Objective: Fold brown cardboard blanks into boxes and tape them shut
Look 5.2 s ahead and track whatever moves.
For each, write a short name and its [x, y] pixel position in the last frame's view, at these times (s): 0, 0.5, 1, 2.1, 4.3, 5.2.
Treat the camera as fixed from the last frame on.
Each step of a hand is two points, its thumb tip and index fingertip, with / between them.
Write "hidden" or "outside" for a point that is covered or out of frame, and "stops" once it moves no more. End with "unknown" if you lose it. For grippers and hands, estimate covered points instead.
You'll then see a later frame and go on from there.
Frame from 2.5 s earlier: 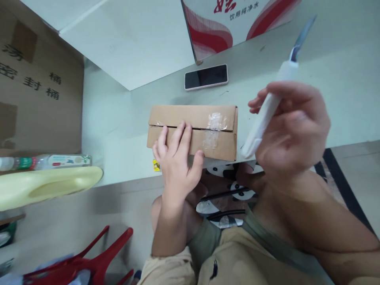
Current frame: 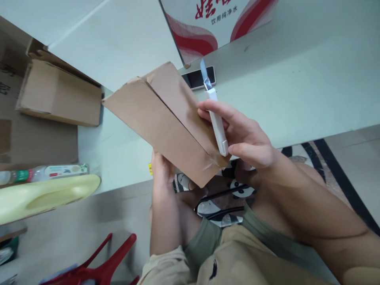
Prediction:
brown cardboard box: [169, 123] [188, 125] [188, 127] [182, 119] [166, 121] [176, 125]
white utility knife: [215, 112] [212, 115] [206, 117] [250, 184] [230, 120] [242, 109]
right hand: [223, 152]/[200, 108] [216, 147]/[194, 110] [210, 149]/[190, 116] [231, 172]/[229, 155] [233, 131]/[227, 111] unknown

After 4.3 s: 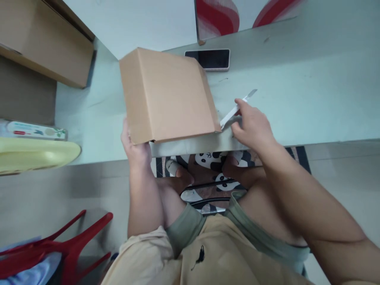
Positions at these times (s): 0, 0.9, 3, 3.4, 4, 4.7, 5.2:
brown cardboard box: [169, 95] [182, 102] [184, 168] [191, 168] [195, 111] [196, 108] [266, 80]
white utility knife: [236, 109] [249, 105] stops
left hand: [141, 125]/[139, 116] [150, 142]/[147, 132] unknown

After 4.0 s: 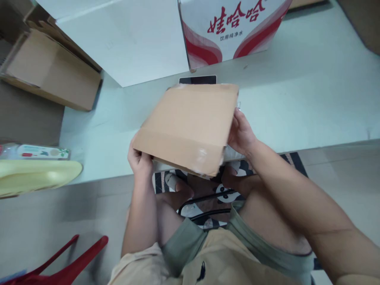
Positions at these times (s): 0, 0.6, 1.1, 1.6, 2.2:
brown cardboard box: [190, 127] [190, 125] [203, 140] [252, 56] [275, 17]
left hand: [151, 142]/[141, 133] [140, 144]/[137, 135] [122, 144]/[131, 138] [127, 143]/[133, 132] [111, 149]/[119, 140]
right hand: [232, 107]/[215, 112] [222, 125]/[216, 123] [277, 136]/[276, 140] unknown

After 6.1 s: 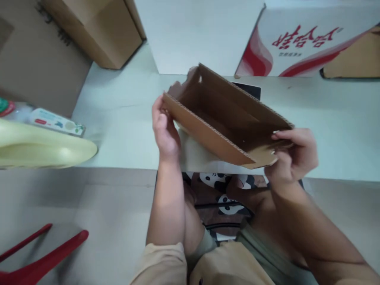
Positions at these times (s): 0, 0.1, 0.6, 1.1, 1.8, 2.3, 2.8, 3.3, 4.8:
brown cardboard box: [226, 119] [248, 107] [288, 120] [288, 124] [285, 128] [278, 129] [274, 133] [278, 132] [268, 99]
left hand: [157, 115]/[166, 97] [162, 112]/[168, 92] [182, 123]/[190, 116] [188, 130]/[183, 131] [185, 129]/[181, 137] [195, 125]/[184, 134] [209, 127]/[183, 109] [205, 122]/[203, 110] [209, 128]/[211, 138]
right hand: [273, 148]/[271, 136] [274, 149]/[276, 132] [305, 147]/[337, 116] [310, 147]/[334, 116] [300, 151]/[329, 126] [278, 140]/[295, 121] [293, 142]/[277, 141] [290, 145]/[273, 139] [286, 151]/[271, 121]

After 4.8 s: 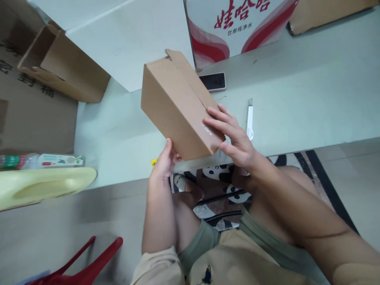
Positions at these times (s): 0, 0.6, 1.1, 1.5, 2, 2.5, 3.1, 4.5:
white utility knife: [250, 120] [250, 120] [250, 120] [251, 118] [259, 168] [236, 169] [236, 168] [281, 166]
brown cardboard box: [181, 105] [187, 115] [188, 124] [191, 124] [191, 125] [196, 124] [199, 122] [196, 123]
left hand: [170, 134]/[181, 141] [165, 138]/[150, 125] [166, 145]/[172, 126] [173, 146]/[178, 126] [184, 154]/[182, 129] [188, 153]/[188, 128] [190, 151]/[191, 128] [187, 154]/[186, 130]
right hand: [219, 146]/[202, 120] [210, 150]/[197, 140] [244, 137]/[233, 138] [243, 135]/[242, 130] [259, 185]/[269, 197] [240, 192]/[244, 205] [232, 188]/[241, 200] [254, 193]/[265, 205]

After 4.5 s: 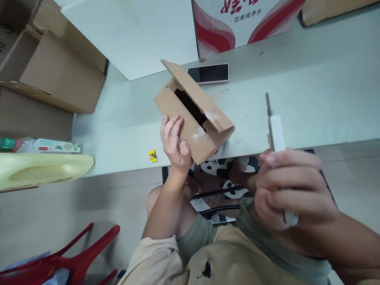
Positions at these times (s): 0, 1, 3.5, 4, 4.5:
white utility knife: [279, 154] [259, 108] stops
brown cardboard box: [194, 112] [185, 107] [187, 135] [207, 152] [210, 147]
left hand: [183, 144]/[184, 120] [151, 137]/[156, 124] [142, 132]/[154, 133] unknown
right hand: [248, 184]/[259, 196] [218, 135]/[213, 117] [236, 109]/[232, 112] [232, 117]/[231, 117] [261, 88]/[235, 110]

